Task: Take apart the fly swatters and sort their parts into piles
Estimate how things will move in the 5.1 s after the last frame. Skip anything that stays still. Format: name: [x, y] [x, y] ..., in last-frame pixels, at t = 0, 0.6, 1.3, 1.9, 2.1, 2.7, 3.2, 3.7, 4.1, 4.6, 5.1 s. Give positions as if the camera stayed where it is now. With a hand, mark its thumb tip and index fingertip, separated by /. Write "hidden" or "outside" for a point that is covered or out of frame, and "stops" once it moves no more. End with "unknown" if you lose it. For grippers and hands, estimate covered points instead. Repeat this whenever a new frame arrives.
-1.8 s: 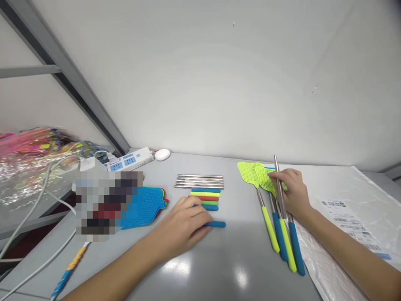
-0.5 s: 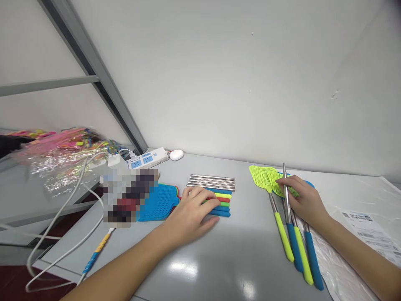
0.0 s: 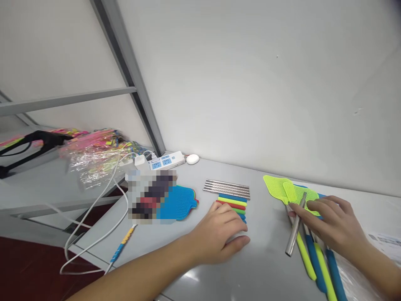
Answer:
bare telescopic metal rod: [296, 223] [233, 217] [234, 203] [238, 173] [230, 159] [222, 179] [226, 182] stops
left hand: [247, 241]/[247, 234] [245, 232]/[240, 243] [236, 219]/[225, 236] [234, 210]/[241, 218] [244, 236]/[244, 241] [242, 235]/[239, 235] [239, 228]/[239, 230] [236, 225]/[238, 228] [239, 227]/[244, 232] [239, 214]/[245, 216] [318, 236]/[305, 227]
right hand: [304, 213]/[290, 208] [237, 210]/[217, 196] [239, 172]/[235, 186] [235, 166]/[231, 167] [231, 163]/[228, 159] [222, 178]/[223, 180] [226, 177]/[226, 183] [249, 177]/[245, 180] [296, 214]/[290, 213] [295, 220]/[285, 218] [304, 218]/[287, 213]

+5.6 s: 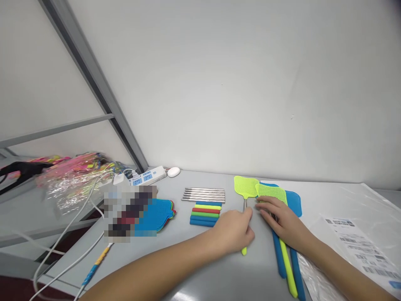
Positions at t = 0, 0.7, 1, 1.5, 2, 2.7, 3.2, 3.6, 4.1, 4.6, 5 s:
lime green swatter head: [246, 186] [270, 184] [264, 188] [246, 198] [244, 197] [251, 202] [251, 208] [248, 207] [245, 205] [249, 210] [250, 209]
metal rod with lime green grip: [245, 227] [236, 232] [222, 220] [206, 234] [206, 256] stops
left hand: [248, 229]/[248, 221] [224, 238]/[238, 232] [224, 216]/[226, 213] [226, 218]/[218, 230] [230, 219]/[229, 236] [232, 224]/[233, 240] [233, 229]/[234, 246] [230, 222]/[235, 237] [231, 226]/[237, 239] [231, 226]/[241, 238] [233, 228]/[243, 236]
right hand: [262, 213]/[255, 208] [260, 193]/[256, 206] [250, 196]/[242, 203] [246, 205]/[241, 200] [249, 207]/[242, 200] [256, 194]/[248, 191] [263, 209]/[262, 209] [264, 192]/[262, 200] [257, 206]/[254, 202] [264, 194]/[258, 199] [258, 207]/[252, 195]

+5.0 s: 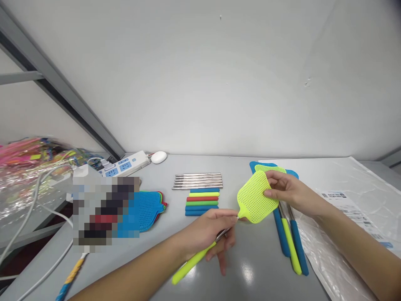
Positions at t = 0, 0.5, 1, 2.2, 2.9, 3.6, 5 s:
lime green swatter head: [258, 197] [262, 179] [266, 203] [153, 202] [140, 218] [139, 212] [139, 212]
metal rod with lime green grip: [207, 248] [205, 249] [198, 255] [210, 268] [208, 260] [202, 253] [223, 215]
left hand: [239, 220]/[251, 227] [235, 218]/[246, 214] [233, 205]/[238, 213] [207, 203]/[214, 207] [249, 241]/[245, 253] [234, 238]/[240, 245] [229, 211]/[236, 231]
right hand: [265, 193]/[255, 179] [270, 181]/[275, 182] [268, 185]/[265, 185] [171, 200]/[143, 208] [164, 206]/[135, 217] [236, 220]/[223, 216] [256, 198]/[257, 201]

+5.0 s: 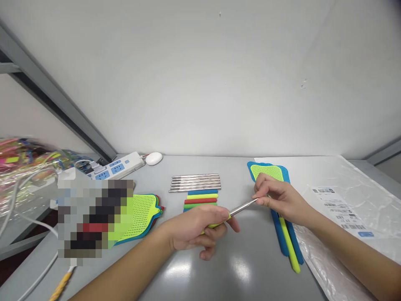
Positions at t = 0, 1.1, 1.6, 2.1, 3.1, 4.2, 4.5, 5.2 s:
metal rod with lime green grip: [223, 217] [242, 210] [245, 207] [246, 203] [242, 213] [243, 216] [236, 219] [231, 195]
left hand: [229, 213]/[237, 233] [224, 216]/[227, 209] [225, 215]/[222, 211] [228, 210]/[223, 212] [228, 219]/[228, 222] [242, 215]/[231, 234] [242, 213]/[240, 232] [215, 198]/[223, 187]
right hand: [256, 199]/[257, 201] [251, 213]/[245, 212] [252, 206]/[250, 210] [256, 201]/[246, 200] [253, 207]/[252, 217] [247, 212]/[253, 214] [261, 199]/[251, 190] [240, 201]/[235, 198]

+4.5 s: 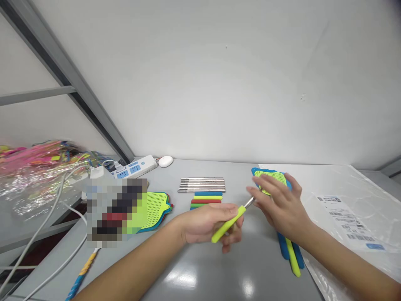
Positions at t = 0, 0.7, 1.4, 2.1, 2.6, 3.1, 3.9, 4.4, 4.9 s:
metal rod with lime green grip: [237, 216] [233, 194] [232, 199] [233, 207] [233, 236] [218, 221] [246, 206] [239, 195] [245, 208]
left hand: [242, 210]/[240, 226] [219, 196]/[226, 186] [214, 203]/[222, 203] [230, 205]/[223, 224] [226, 240]/[223, 269] [203, 224]/[209, 226] [238, 198]/[240, 201] [226, 206]/[232, 205] unknown
right hand: [261, 200]/[252, 191] [242, 201]/[238, 198] [232, 201]/[241, 205] [237, 199]/[244, 199] [235, 219]/[240, 216] [215, 227]/[224, 229] [237, 218]/[262, 230] [245, 197]/[246, 205] [234, 197]/[247, 198]

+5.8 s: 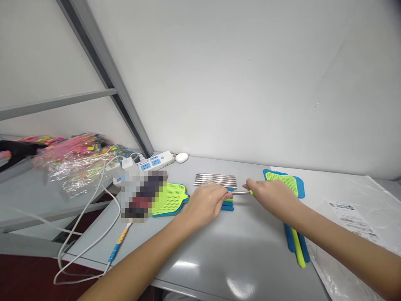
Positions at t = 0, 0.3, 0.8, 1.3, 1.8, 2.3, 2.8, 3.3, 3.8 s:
metal rod with lime green grip: [251, 192] [248, 191] [246, 204] [250, 210] [250, 210] [245, 201] [251, 198] [249, 197] [277, 194]
left hand: [228, 195]/[224, 202] [235, 195]/[236, 187] [236, 210]/[239, 210] [250, 211]/[243, 225] [247, 210]/[242, 225] [223, 187]/[226, 200] [223, 191]/[222, 203] [236, 196]/[239, 192] [265, 181]/[262, 184]
right hand: [264, 192]/[254, 192] [257, 192]/[255, 196] [257, 201]/[253, 203] [249, 194]/[250, 197] [248, 196]/[248, 199] [245, 205]/[257, 211] [250, 202]/[258, 207] [251, 199]/[251, 205] [275, 188]/[282, 203]

